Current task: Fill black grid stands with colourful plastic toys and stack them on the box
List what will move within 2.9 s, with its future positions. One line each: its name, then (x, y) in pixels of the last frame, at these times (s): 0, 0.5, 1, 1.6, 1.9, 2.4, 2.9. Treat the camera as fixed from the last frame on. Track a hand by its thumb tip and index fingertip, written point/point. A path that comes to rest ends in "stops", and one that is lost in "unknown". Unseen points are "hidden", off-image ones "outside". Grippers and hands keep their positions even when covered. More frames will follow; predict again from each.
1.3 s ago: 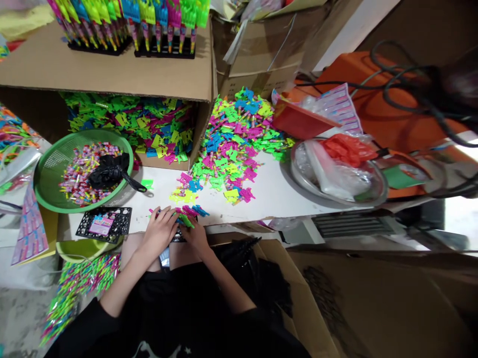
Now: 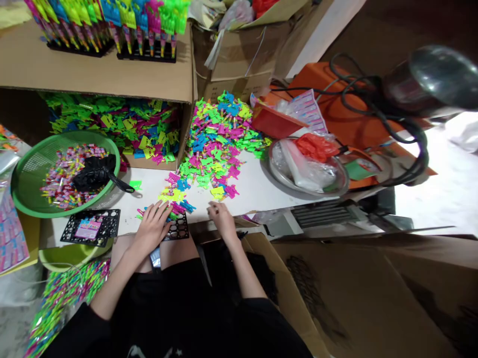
pink plastic toy: (231, 191) (214, 203) (194, 217) (181, 214) stops

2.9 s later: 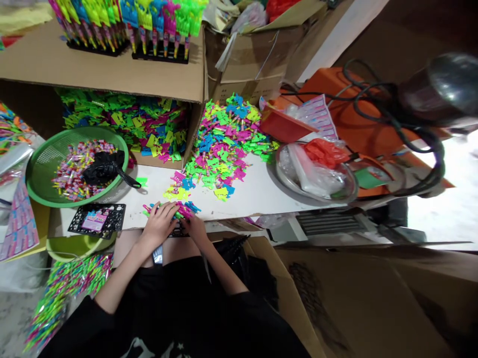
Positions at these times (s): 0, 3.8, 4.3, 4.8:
black grid stand with toys: (173, 222) (171, 207) stops
right hand: (181, 218)/(180, 213) (180, 208)/(170, 198) (173, 218)/(170, 214) (172, 226)/(166, 222)

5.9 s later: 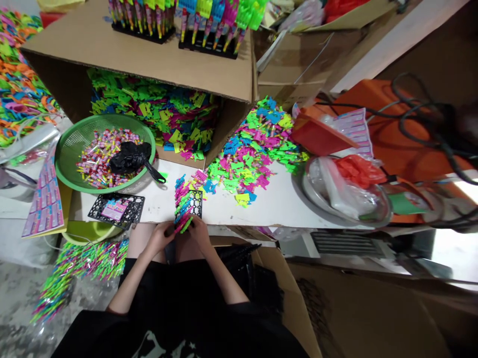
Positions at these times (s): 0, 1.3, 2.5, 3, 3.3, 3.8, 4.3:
left hand: (174, 231)/(176, 224) (172, 222)/(177, 217) (176, 213)/(180, 210) (175, 214)/(180, 211) (175, 214)/(180, 211) (176, 207)/(180, 202) (177, 206)/(182, 204)
right hand: (188, 223)/(183, 218) (188, 222)/(184, 217) (190, 216)/(186, 216) (190, 217)/(184, 215) (190, 217)/(183, 213) (189, 207)/(185, 206) (186, 207)/(182, 209)

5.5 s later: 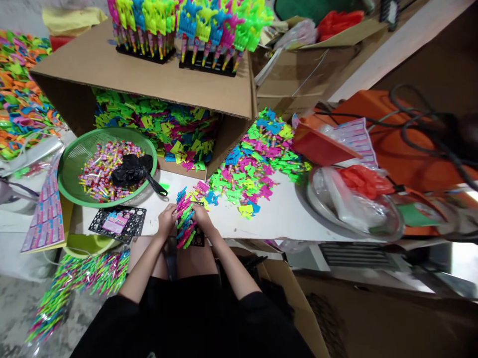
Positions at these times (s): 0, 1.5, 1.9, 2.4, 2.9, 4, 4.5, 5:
black grid stand with toys: (190, 224) (191, 227) (177, 239) (179, 238) (192, 238) (188, 238) (183, 241) (184, 238)
yellow plastic toy: hidden hidden (201, 190) (200, 191) (213, 202) (194, 213) (190, 213) (190, 213)
left hand: (180, 211)/(182, 208) (177, 216)/(181, 213) (177, 222)/(180, 220) (174, 218)/(177, 215) (192, 226)/(190, 211) (195, 228)/(193, 213) (187, 224)/(185, 212) (188, 229)/(181, 206)
right hand: (191, 212)/(185, 212) (190, 217)/(182, 216) (191, 222)/(183, 221) (199, 197)/(193, 198) (203, 208)/(201, 207) (188, 218)/(183, 216) (188, 219)/(183, 216) (189, 218)/(186, 214)

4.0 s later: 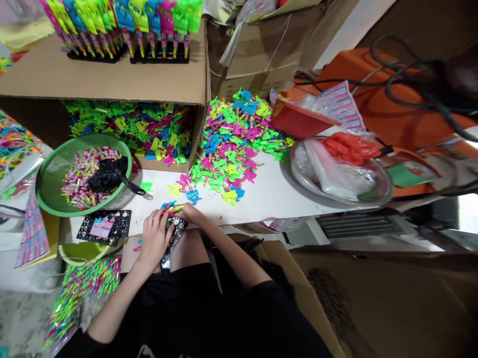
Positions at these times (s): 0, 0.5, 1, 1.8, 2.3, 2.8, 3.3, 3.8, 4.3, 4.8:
black grid stand with toys: (170, 235) (166, 238) (167, 235) (163, 227) (163, 227) (163, 227) (162, 226) (164, 225) (163, 225) (161, 223)
left hand: (172, 225)/(169, 210) (165, 221)/(162, 210) (168, 226)/(158, 205) (174, 217)/(172, 196) (177, 209)/(174, 200) (176, 208)/(174, 199) (166, 199)/(170, 199) (165, 202)/(171, 202) stops
right hand: (172, 215)/(167, 214) (171, 216)/(167, 214) (172, 214)/(170, 211) (180, 212)/(177, 203) (180, 210)/(178, 204) (180, 210)/(179, 203) (182, 210)/(185, 200) (180, 216)/(179, 210) (179, 216)/(179, 212) (178, 215)/(180, 218)

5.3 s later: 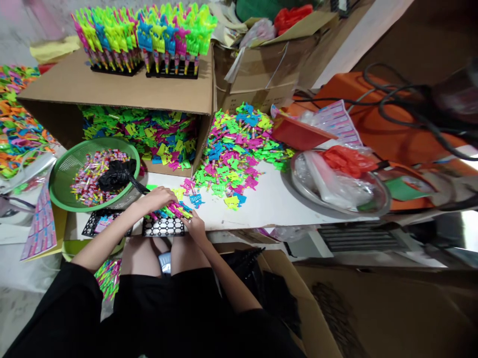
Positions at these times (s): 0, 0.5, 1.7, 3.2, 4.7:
black grid stand with toys: (164, 223) (163, 223) (166, 223) (183, 216) (187, 211)
blue plastic toy: (196, 199) (196, 199) (196, 203) (160, 215) (177, 221)
left hand: (173, 202)/(177, 204) (173, 202)/(177, 204) (165, 252)/(166, 233) (186, 240)/(184, 227) (167, 226)/(168, 220)
right hand: (181, 217)/(182, 216) (181, 218)/(182, 217) (204, 199)/(197, 196) (163, 219)/(163, 219) (176, 227)/(176, 221)

